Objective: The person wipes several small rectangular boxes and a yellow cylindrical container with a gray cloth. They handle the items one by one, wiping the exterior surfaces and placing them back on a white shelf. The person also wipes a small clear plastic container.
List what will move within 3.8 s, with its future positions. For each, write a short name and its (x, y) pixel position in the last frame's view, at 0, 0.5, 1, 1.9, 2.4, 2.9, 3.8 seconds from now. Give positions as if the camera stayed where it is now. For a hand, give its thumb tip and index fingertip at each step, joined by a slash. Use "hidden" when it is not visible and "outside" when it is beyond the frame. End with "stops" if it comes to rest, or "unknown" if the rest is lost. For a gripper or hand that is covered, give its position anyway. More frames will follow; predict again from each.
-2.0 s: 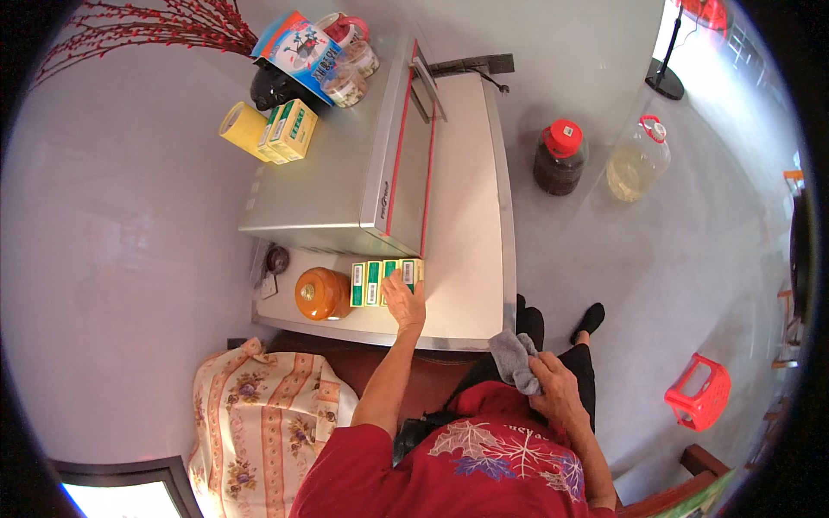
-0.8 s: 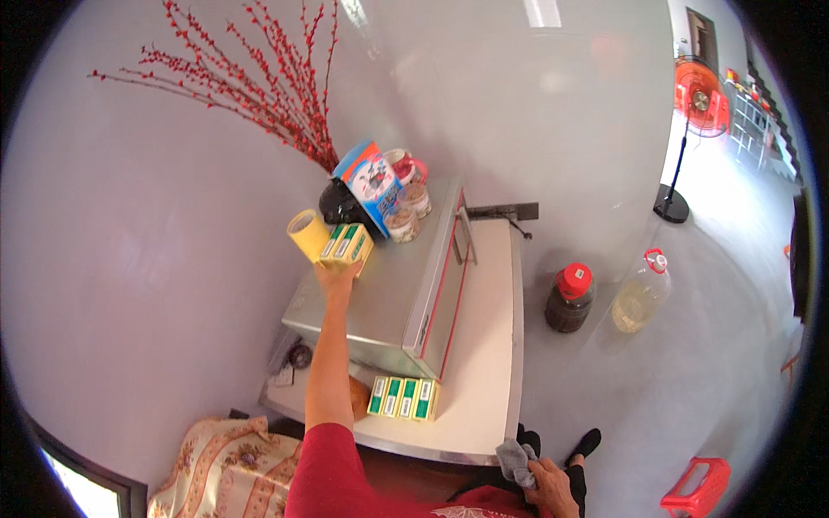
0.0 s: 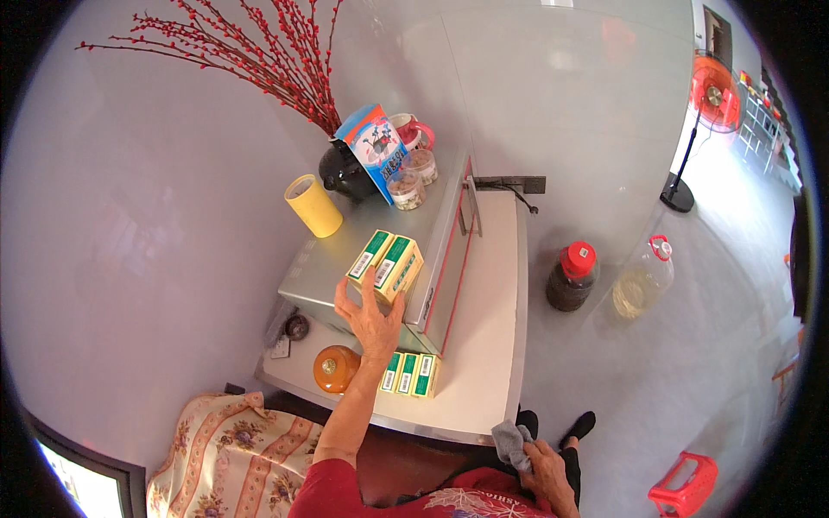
gray cloth: (512, 443) (517, 443) (520, 389) (571, 367) (524, 408) (526, 419) (575, 379)
small yellow and green box: (399, 267) (420, 283) (561, 362) (529, 398) (565, 382) (553, 390) (545, 405)
left hand: (397, 299)/(374, 272) (418, 310)/(399, 288) (512, 402)/(499, 371) (531, 414)/(520, 391) (517, 406)/(512, 387) (511, 399)/(525, 382) (520, 406)/(544, 387)
right hand: (523, 469)/(525, 449) (529, 471)/(532, 449) (527, 425)/(540, 395) (562, 400)/(580, 379) (535, 424)/(548, 408) (541, 430)/(546, 413) (570, 407)/(588, 377)

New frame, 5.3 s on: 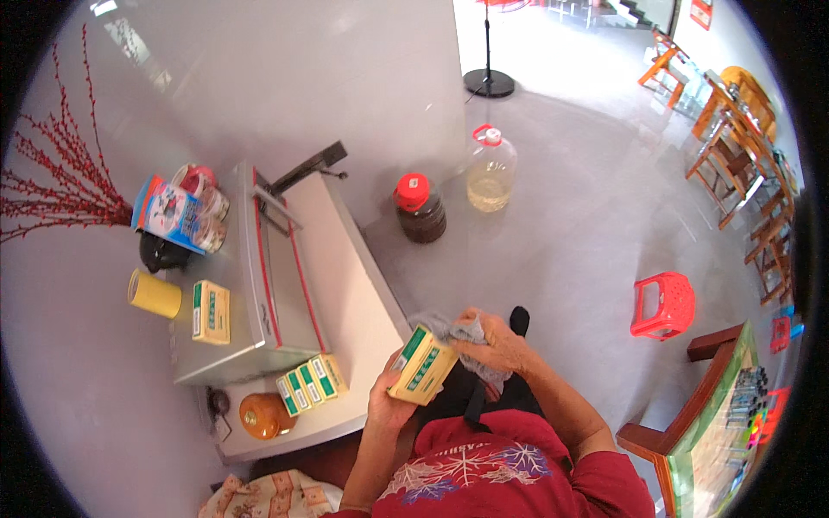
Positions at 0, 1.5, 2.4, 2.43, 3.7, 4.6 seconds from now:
gray cloth: (469, 339) (446, 346) (412, 341) (408, 346) (441, 321) (442, 367)
small yellow and green box: (422, 365) (401, 340) (427, 383) (426, 387) (415, 369) (389, 361)
left hand: (396, 369)/(412, 344) (395, 335)/(404, 319) (432, 374)/(425, 348) (433, 377)/(425, 350) (435, 389)/(411, 334) (370, 362)/(390, 323)
right hand: (456, 348)/(454, 332) (436, 362)/(438, 334) (416, 359)/(412, 336) (415, 363)/(411, 340) (444, 331)/(430, 324) (429, 361)/(422, 359)

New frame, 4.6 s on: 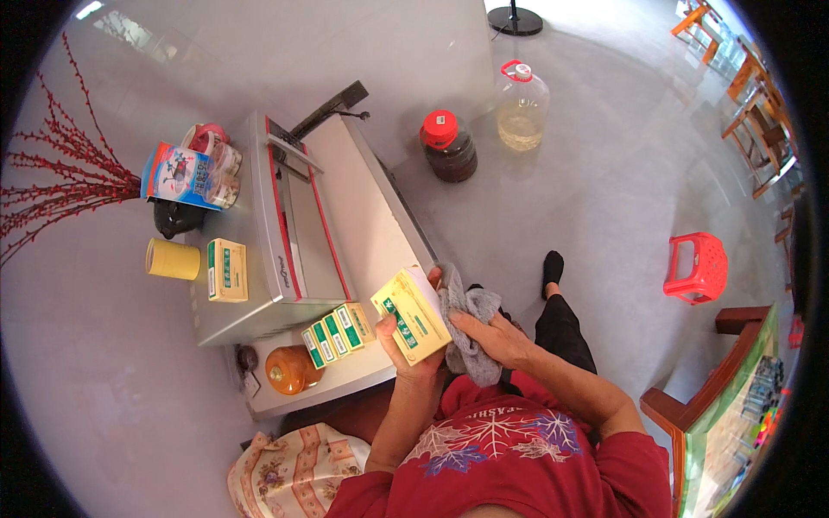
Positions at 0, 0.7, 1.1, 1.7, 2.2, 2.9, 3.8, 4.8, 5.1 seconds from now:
gray cloth: (469, 321) (467, 338) (465, 313) (439, 329) (464, 273) (466, 332) (427, 347) (491, 327) (485, 329)
small yellow and green box: (411, 315) (413, 293) (444, 313) (456, 289) (463, 328) (421, 308) (419, 298) (393, 315) (373, 315)
left hand: (390, 316)/(412, 272) (422, 296)/(392, 272) (471, 320)/(437, 284) (482, 334)/(440, 286) (495, 350)/(421, 289) (426, 302)/(404, 279) (390, 297)/(425, 281) (409, 325)/(391, 317) (388, 322)/(365, 317)
right hand: (455, 315)/(447, 312) (458, 356)/(450, 329) (457, 333)/(456, 308) (462, 345)/(453, 321) (476, 267)/(459, 277) (452, 316)/(447, 306) (458, 353)/(442, 337) (489, 341)/(486, 322) (489, 348)/(490, 331)

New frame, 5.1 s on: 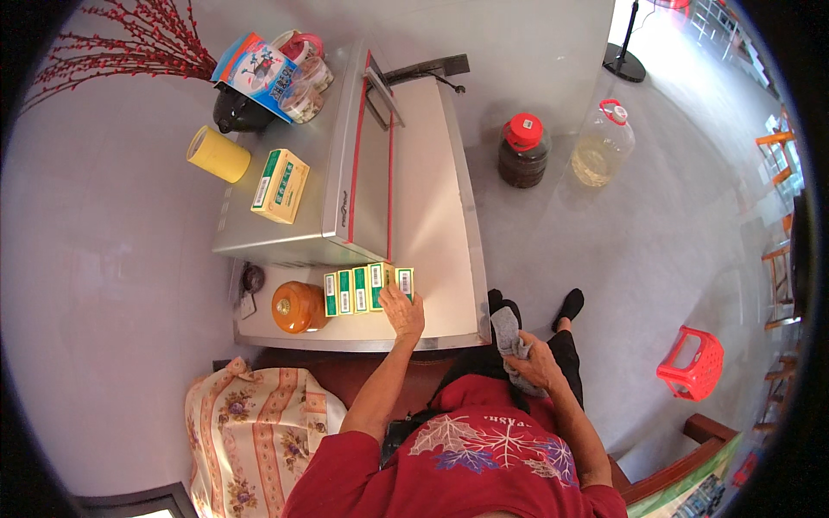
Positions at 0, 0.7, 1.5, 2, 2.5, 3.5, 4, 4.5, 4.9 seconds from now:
gray cloth: (509, 339) (509, 342) (514, 335) (459, 293) (511, 285) (504, 303) (490, 304) (501, 315) (509, 283)
small yellow and green box: (280, 185) (280, 185) (301, 189) (520, 263) (488, 314) (478, 281) (486, 314) (495, 353) (501, 353)
left hand: (415, 296)/(395, 282) (399, 285)/(364, 278) (314, 205)/(290, 197) (481, 300)/(468, 271) (498, 324)/(492, 296) (487, 288)/(492, 274) (484, 293)/(506, 280) (514, 361)/(522, 311) (498, 326)/(509, 296)
right hand: (506, 358)/(512, 342) (507, 360)/(512, 342) (512, 349)/(516, 333) (479, 322)/(484, 289) (511, 304)/(521, 281) (504, 336)/(519, 312) (502, 335)/(507, 297) (512, 343)/(515, 316) (509, 314)/(518, 281)

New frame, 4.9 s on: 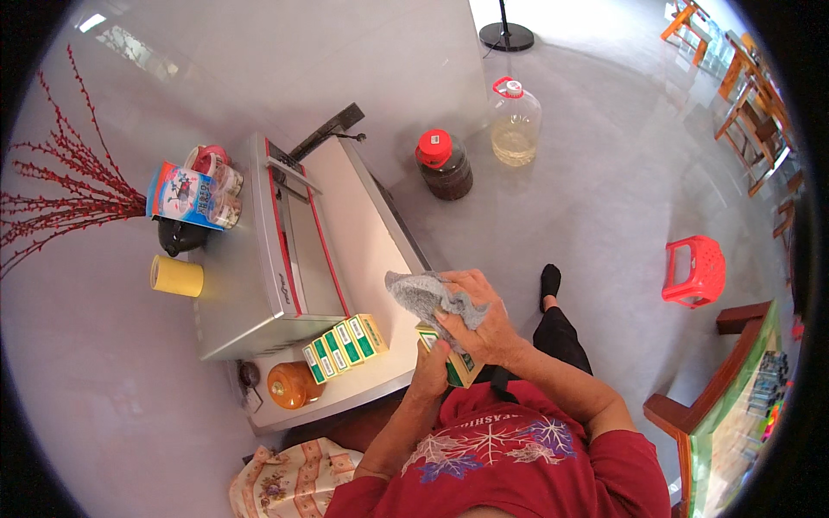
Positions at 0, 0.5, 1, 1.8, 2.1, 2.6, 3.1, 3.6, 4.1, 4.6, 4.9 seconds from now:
gray cloth: (427, 298) (444, 308) (457, 299) (455, 307) (442, 306) (450, 322) (442, 314) (476, 309) (449, 293) (443, 276) (426, 330)
small yellow and green box: (453, 360) (418, 328) (437, 333) (421, 310) (436, 344) (455, 365) (465, 365) (437, 309) (424, 316) (449, 327) (415, 291)
left hand: (440, 337)/(447, 307) (439, 324)/(435, 295) (428, 312)/(431, 305) (404, 300)/(427, 287) (410, 307)/(433, 293) (460, 346)/(450, 320) (473, 361)/(453, 326) (440, 307)/(427, 289) (469, 332)/(417, 283) (457, 327)/(435, 294) (393, 305)/(418, 290)
right hand: (439, 324)/(436, 293) (446, 334)/(444, 291) (455, 303)/(443, 299) (454, 323)/(455, 293) (457, 330)/(452, 287) (464, 328)/(452, 314) (455, 328)/(440, 315) (470, 320)/(463, 303) (461, 294)/(438, 295) (452, 294)/(443, 286) (444, 345)/(435, 312)

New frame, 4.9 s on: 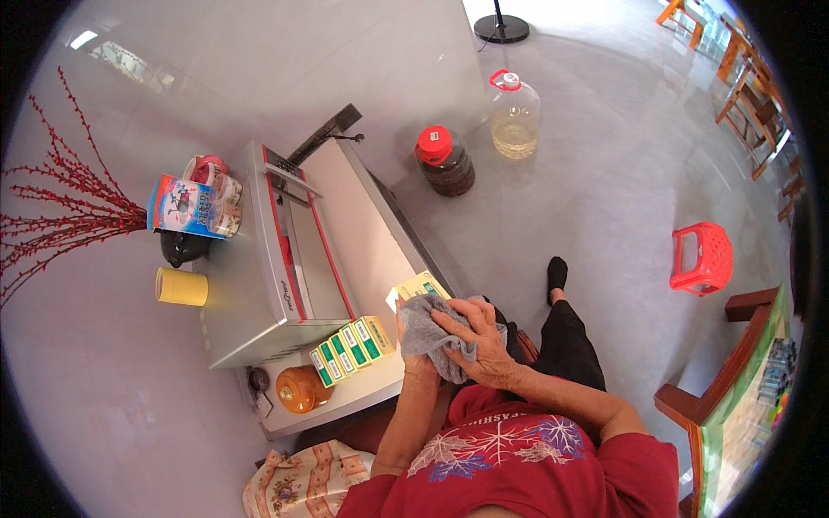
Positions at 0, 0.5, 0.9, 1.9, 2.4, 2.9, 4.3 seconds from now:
gray cloth: (430, 332) (443, 286) (445, 325) (481, 344) (442, 313) (504, 354) (511, 345)
small yellow and green box: (418, 291) (433, 323) (413, 311) (423, 318) (444, 343) (450, 334) (420, 346)
left hand: (396, 307)/(421, 291) (426, 310)/(434, 292) (405, 311)/(423, 291) (403, 317)/(418, 300) (428, 320)/(440, 305) (448, 325)/(429, 303) (429, 356)/(411, 358)
right hand: (448, 346)/(438, 313) (449, 280)/(446, 274) (455, 336)/(458, 308) (500, 346)/(480, 323) (471, 338)/(450, 306) (491, 343)/(490, 319) (504, 339)/(503, 321)

